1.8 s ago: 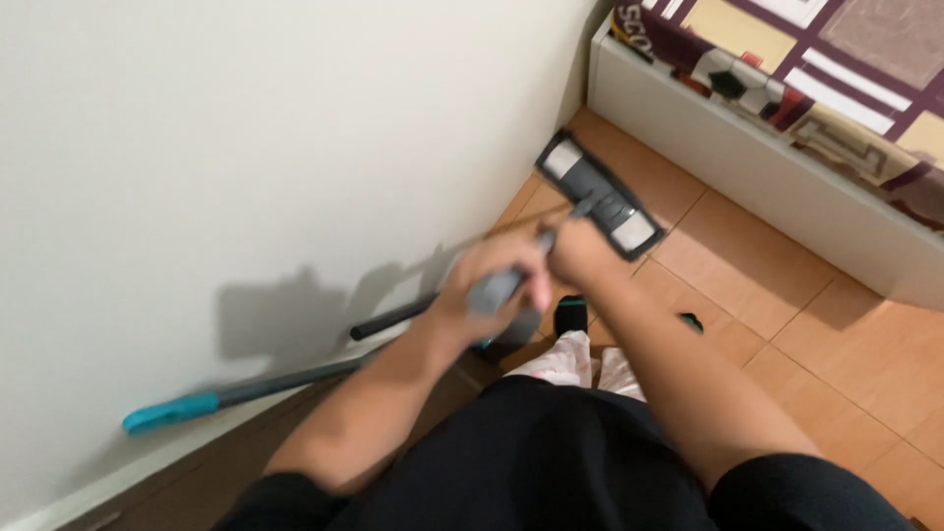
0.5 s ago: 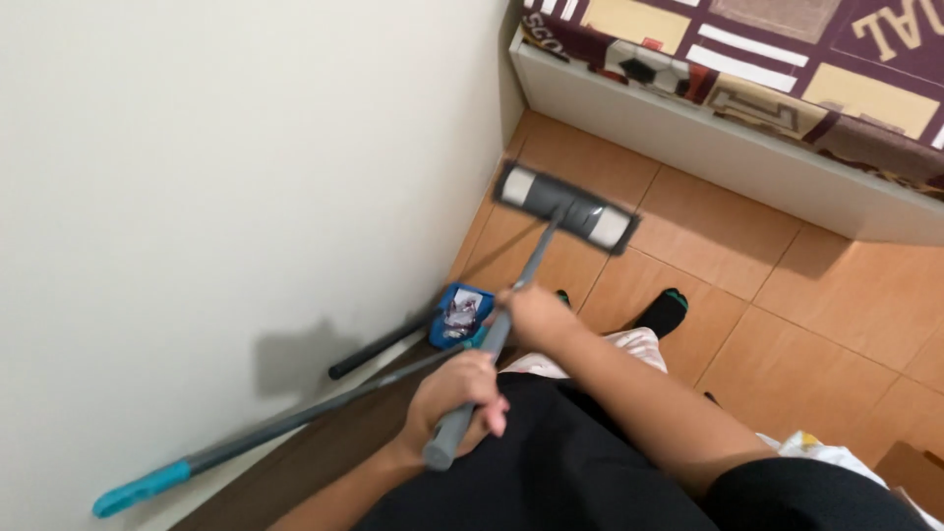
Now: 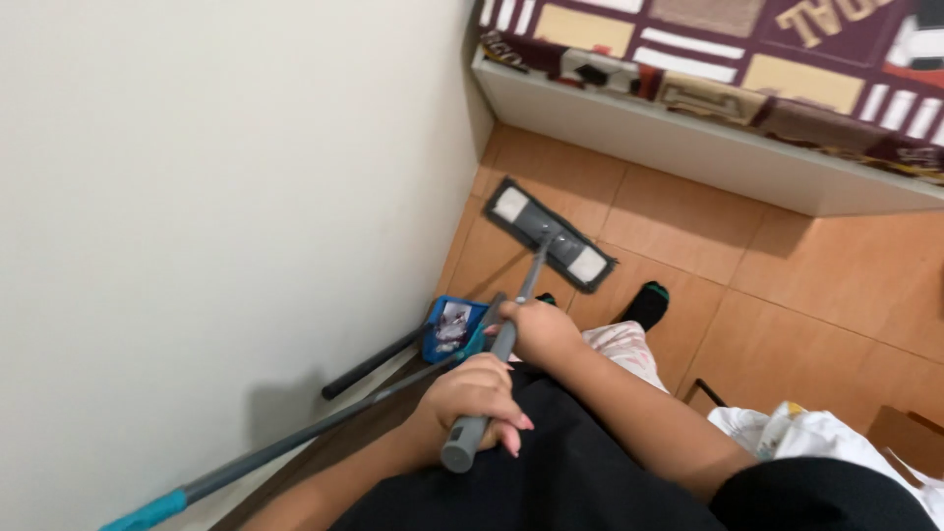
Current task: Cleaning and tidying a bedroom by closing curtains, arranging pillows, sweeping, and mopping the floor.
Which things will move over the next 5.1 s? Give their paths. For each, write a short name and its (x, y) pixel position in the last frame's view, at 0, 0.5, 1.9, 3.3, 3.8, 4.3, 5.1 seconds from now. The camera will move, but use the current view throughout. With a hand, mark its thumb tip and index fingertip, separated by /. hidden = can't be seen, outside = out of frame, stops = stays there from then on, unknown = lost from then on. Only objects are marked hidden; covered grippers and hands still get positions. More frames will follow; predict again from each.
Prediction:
gray flat mop: (550, 235) (719, 239) (685, 258) hidden hidden (832, 180) outside
left hand: (520, 442)/(515, 423) (720, 461)/(731, 444) (615, 372)/(608, 361) (726, 287)/(724, 282) (735, 245)/(725, 241) (762, 208)/(751, 211) (925, 218)/outside
right hand: (489, 336)/(504, 327) (641, 311)/(656, 314) (555, 308)/(575, 312) unknown

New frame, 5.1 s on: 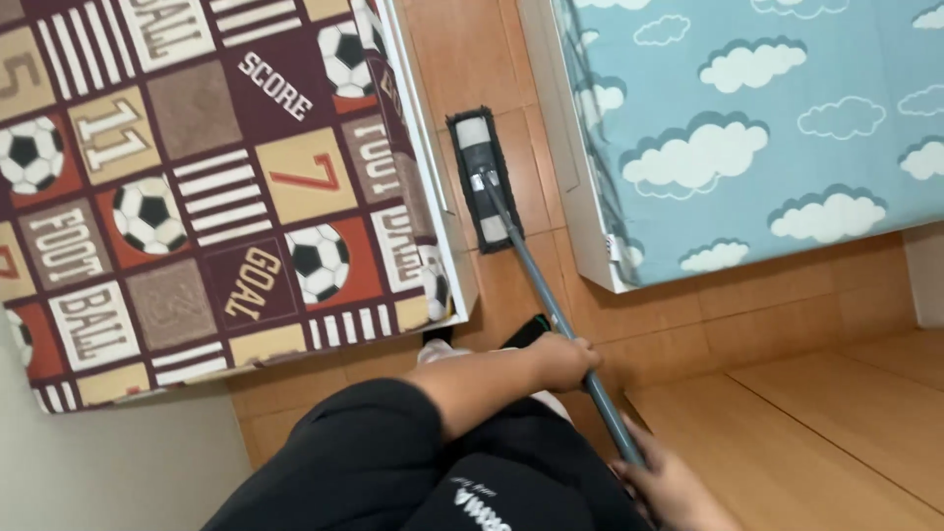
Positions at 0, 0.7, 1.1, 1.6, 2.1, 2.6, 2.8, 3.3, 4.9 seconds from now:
gray flat mop: (484, 180) (494, 48) outside outside outside outside outside outside outside
left hand: (580, 382)/(593, 363) (587, 222)/(591, 214) (578, 104)/(573, 94) outside outside outside outside outside outside
right hand: (619, 466)/(624, 420) (625, 279)/(629, 271) (611, 142)/(612, 143) outside outside outside outside outside outside

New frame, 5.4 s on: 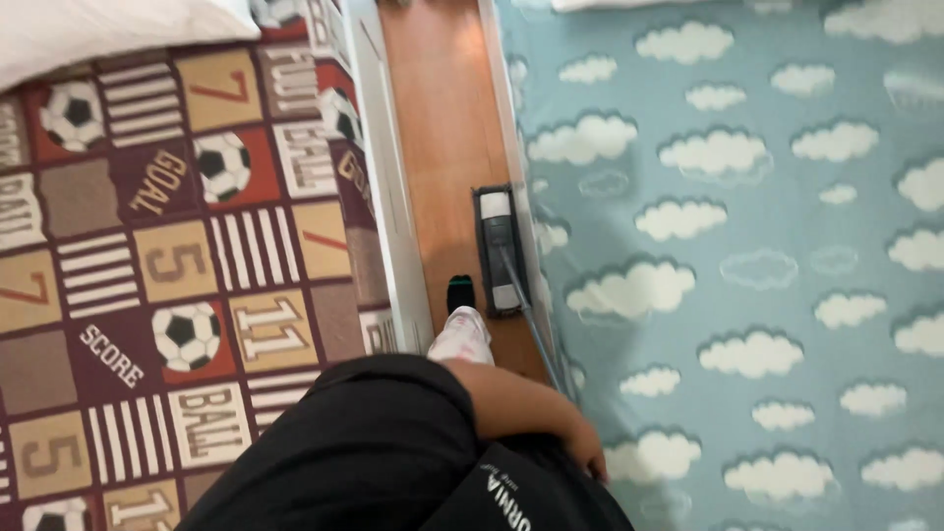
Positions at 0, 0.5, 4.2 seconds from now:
gray flat mop: (500, 249) (465, 211) outside
left hand: (592, 488)/(609, 491) (540, 463)/(555, 446) (370, 6)/(370, 8)

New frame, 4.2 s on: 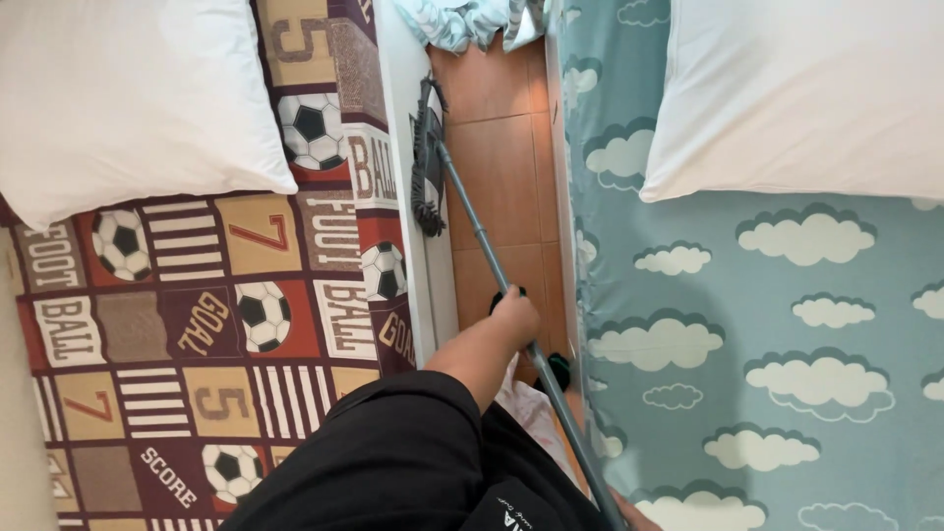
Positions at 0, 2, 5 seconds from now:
gray flat mop: (431, 155) (450, 170) outside
left hand: (520, 340)/(519, 332) (606, 444)/(593, 406) outside

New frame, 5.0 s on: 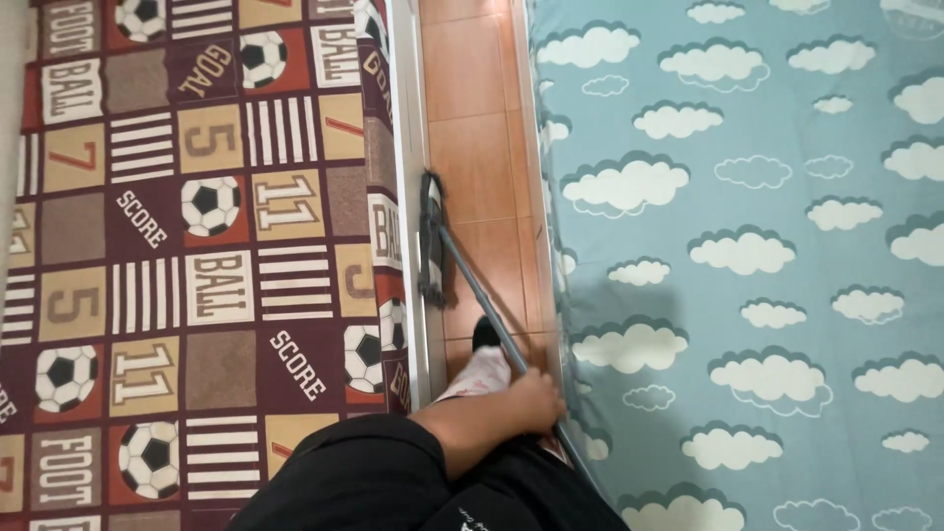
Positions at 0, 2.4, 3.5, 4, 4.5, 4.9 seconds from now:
gray flat mop: (434, 236) (428, 302) (417, 352) (501, 274) (518, 251) (437, 177)
left hand: (549, 426)/(549, 409) (594, 493)/(580, 454) (601, 526)/(593, 498) (624, 440)/(624, 432) (606, 381)/(609, 368) (521, 284)/(503, 264)

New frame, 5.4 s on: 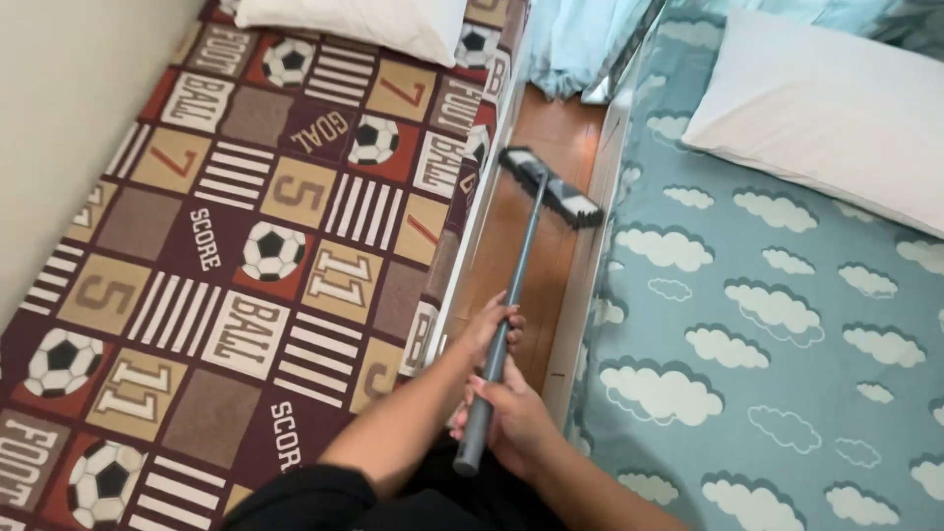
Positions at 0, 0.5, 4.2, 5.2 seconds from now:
gray flat mop: (549, 186) (622, 44) (587, 27) outside
left hand: (515, 308)/(517, 290) (572, 165)/(563, 153) (559, 188)/(545, 182) (574, 163)/(564, 165)
right hand: (479, 382)/(481, 349) (536, 168)/(531, 169) unknown

